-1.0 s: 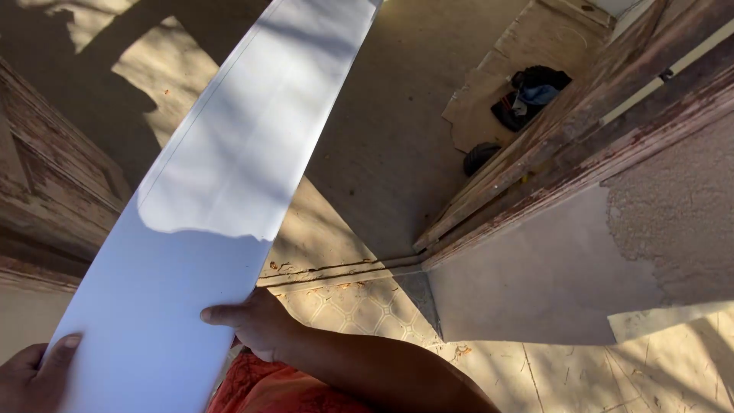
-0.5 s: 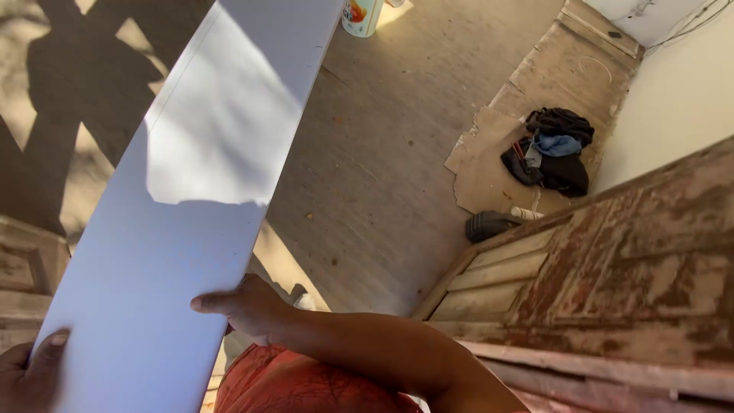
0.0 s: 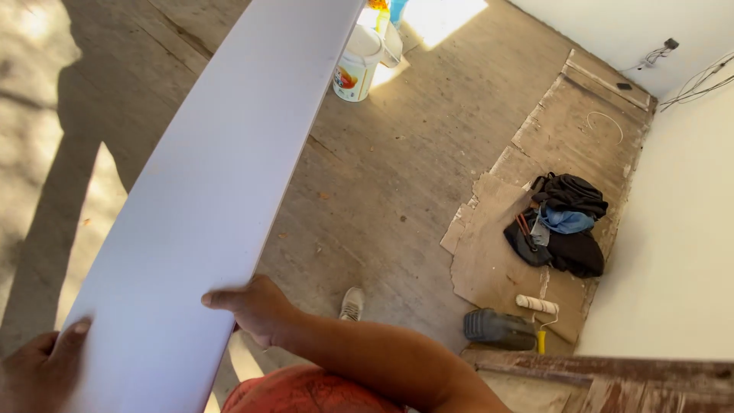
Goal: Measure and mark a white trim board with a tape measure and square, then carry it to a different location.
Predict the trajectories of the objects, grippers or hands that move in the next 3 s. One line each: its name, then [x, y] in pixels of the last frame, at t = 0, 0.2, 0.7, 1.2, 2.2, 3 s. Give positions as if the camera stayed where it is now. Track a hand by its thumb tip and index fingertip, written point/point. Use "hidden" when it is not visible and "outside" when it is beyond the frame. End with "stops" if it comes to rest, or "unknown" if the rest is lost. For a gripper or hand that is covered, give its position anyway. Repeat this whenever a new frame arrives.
long white trim board: [206, 201] [252, 137] [324, 19] outside outside outside
left hand: [81, 328]/[73, 359] [157, 229]/[150, 255] [261, 46]/[252, 71] outside outside outside
right hand: [211, 303]/[212, 296] [274, 198]/[269, 198] [333, 45]/[333, 54] outside outside outside

